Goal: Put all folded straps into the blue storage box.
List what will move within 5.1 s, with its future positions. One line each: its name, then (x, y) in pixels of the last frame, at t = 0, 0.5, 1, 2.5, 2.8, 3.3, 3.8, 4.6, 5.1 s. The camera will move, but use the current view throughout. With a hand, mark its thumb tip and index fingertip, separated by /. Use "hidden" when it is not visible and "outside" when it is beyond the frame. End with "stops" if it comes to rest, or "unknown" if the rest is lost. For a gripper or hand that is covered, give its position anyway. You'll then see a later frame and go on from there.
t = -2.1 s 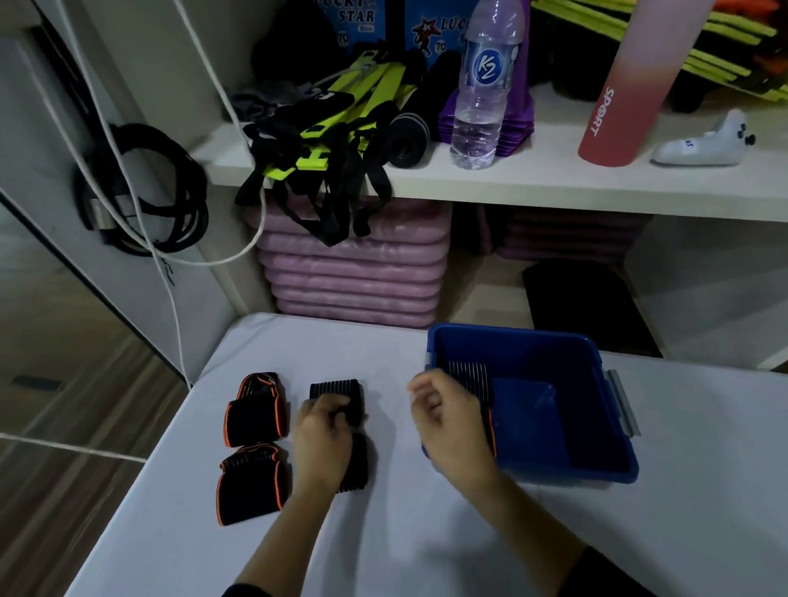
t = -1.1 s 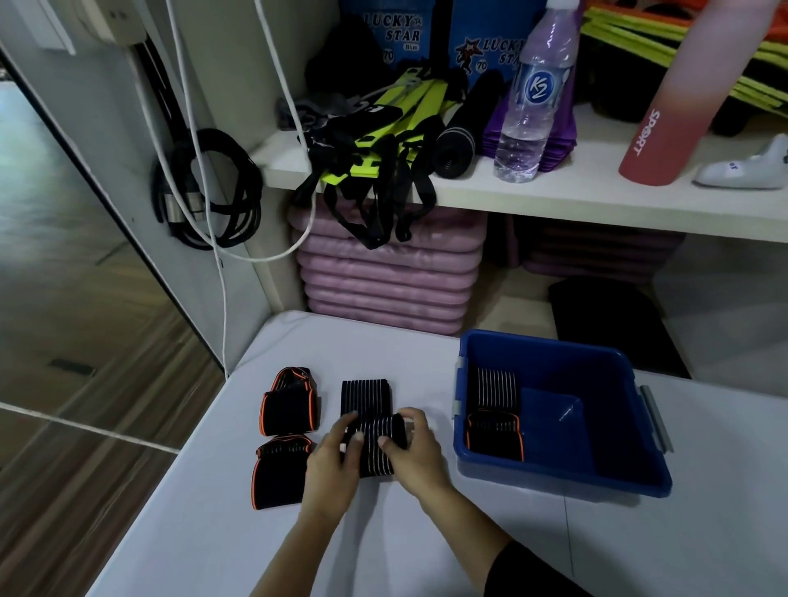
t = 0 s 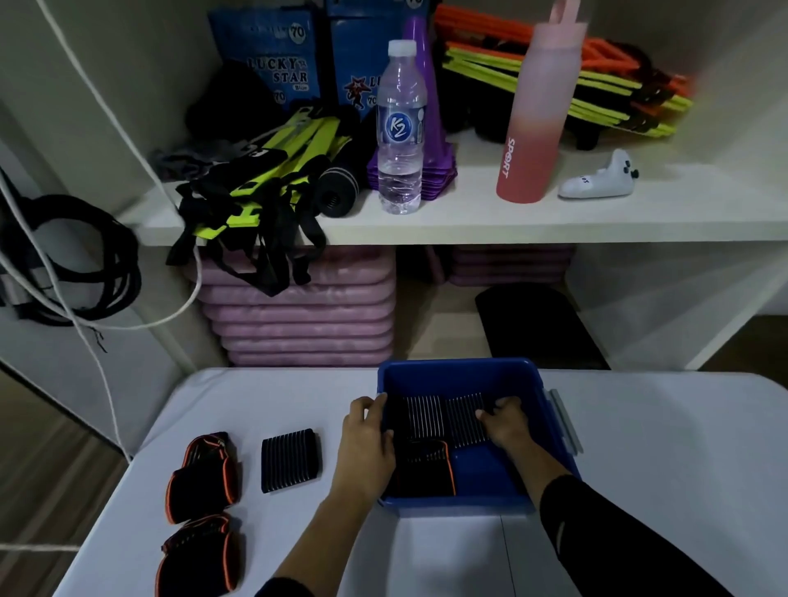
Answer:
black folded strap with white stripes: (291, 459) (291, 459) (292, 456) (449, 399) (417, 407) stops
black folded strap with orange trim: (198, 560) (198, 560) (198, 560) (198, 560) (198, 560) (198, 560) (198, 560) (208, 562) (323, 487)
left hand: (386, 426)/(383, 388) (390, 424)/(384, 388) (271, 466)/(268, 441) (374, 419)/(370, 384) (379, 424)/(380, 390) (379, 422)/(378, 391) (273, 481)/(286, 465) (173, 596)/(170, 553) (253, 510)/(264, 485)
right hand: (480, 416)/(498, 404) (462, 427)/(494, 405) (314, 434)/(311, 420) (458, 391)/(475, 376) (427, 403)/(438, 396) (420, 402)/(442, 394) (320, 468)/(316, 453) (207, 575)/(200, 534) (321, 505)/(318, 465)

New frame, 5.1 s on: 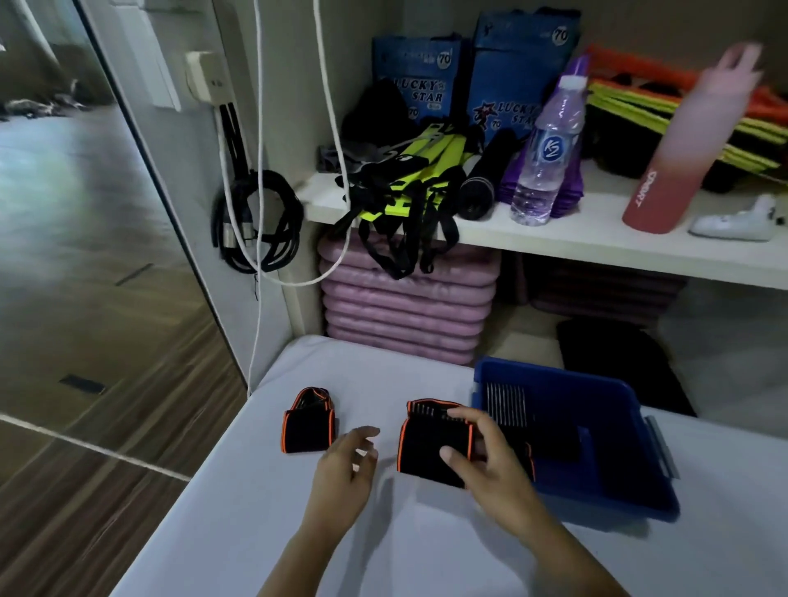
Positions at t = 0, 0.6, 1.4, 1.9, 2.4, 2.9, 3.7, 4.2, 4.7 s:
black folded strap with orange trim: (436, 443) (571, 463) (562, 468) (563, 468) stops
black folded strap with orange trim: (308, 422) (308, 422) (308, 422) (308, 422) (308, 422) (315, 418) (482, 383) (521, 444) (520, 451)
left hand: (372, 448)/(383, 430) (491, 433)/(486, 395) (487, 432)/(488, 394) (490, 430)/(488, 393) (354, 407)/(359, 392) (307, 418)/(303, 405) (426, 405)/(429, 387) (480, 423)/(474, 390) (483, 423)/(481, 393)
right hand: (440, 454)/(444, 419) (584, 463)/(577, 441) (576, 485)/(564, 449) (567, 477)/(572, 451) (407, 388)/(408, 380) (312, 429)/(321, 391) (486, 394)/(488, 356) (529, 456)/(531, 415) (522, 458)/(534, 435)

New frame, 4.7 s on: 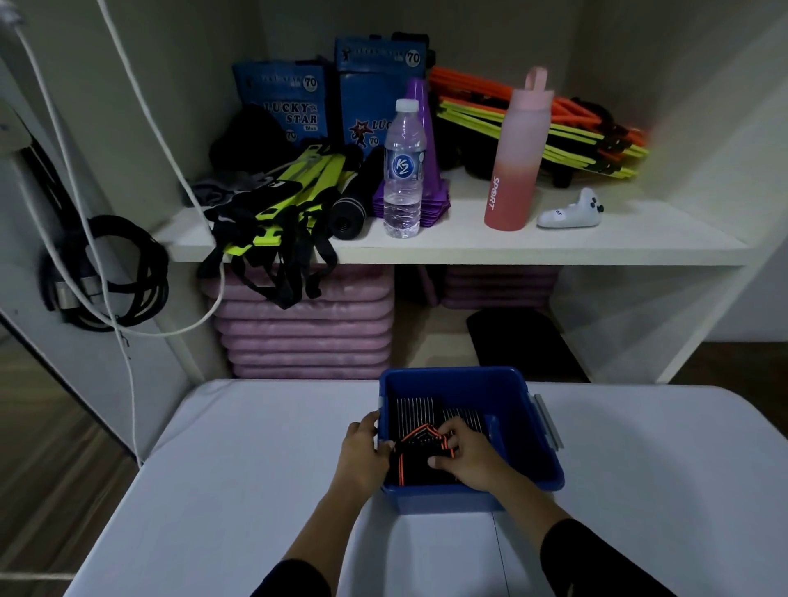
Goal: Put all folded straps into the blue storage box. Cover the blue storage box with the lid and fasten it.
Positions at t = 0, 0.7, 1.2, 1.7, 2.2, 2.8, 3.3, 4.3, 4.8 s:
blue box lid with black handle: hidden hidden outside outside outside (544, 301) (469, 435) (464, 424) (465, 430)
left hand: (386, 438)/(382, 408) (435, 353)/(445, 348) outside outside outside (431, 358)/(411, 327) (377, 449)/(374, 415) (426, 442)/(411, 401) (418, 444)/(420, 406)
right hand: (428, 463)/(437, 437) (495, 349)/(501, 350) outside outside outside (583, 370)/(627, 341) (508, 490)/(513, 452) (491, 442)/(501, 415) (500, 456)/(516, 418)

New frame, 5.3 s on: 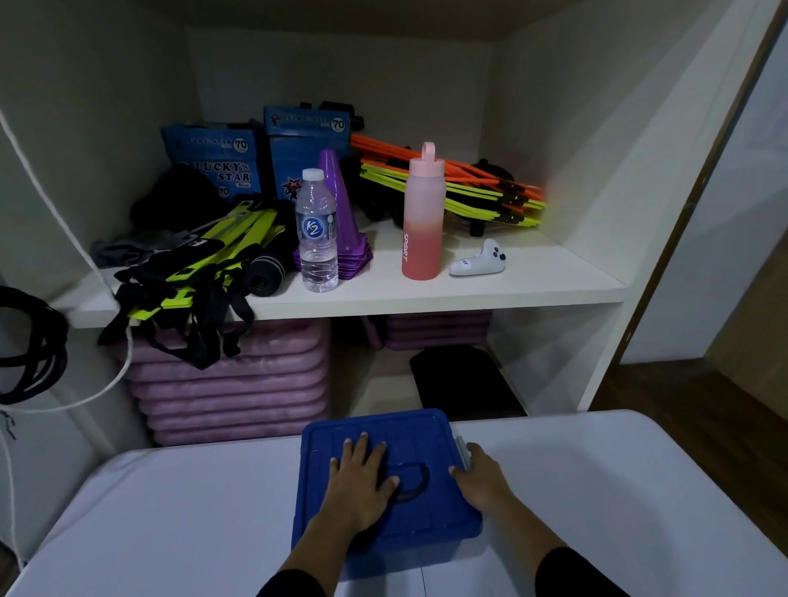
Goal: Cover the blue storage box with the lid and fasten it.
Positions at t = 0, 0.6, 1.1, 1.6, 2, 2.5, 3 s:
left hand: (396, 474)/(382, 436) (396, 481)/(381, 439) (395, 481)/(381, 438) (381, 483)/(377, 448) (321, 496)/(285, 471) (306, 476)/(300, 486) (298, 480)/(306, 485)
right hand: (454, 466)/(467, 448) (458, 465)/(455, 452) (449, 463)/(455, 441) (446, 462)/(452, 438) (380, 503)/(384, 453) stops

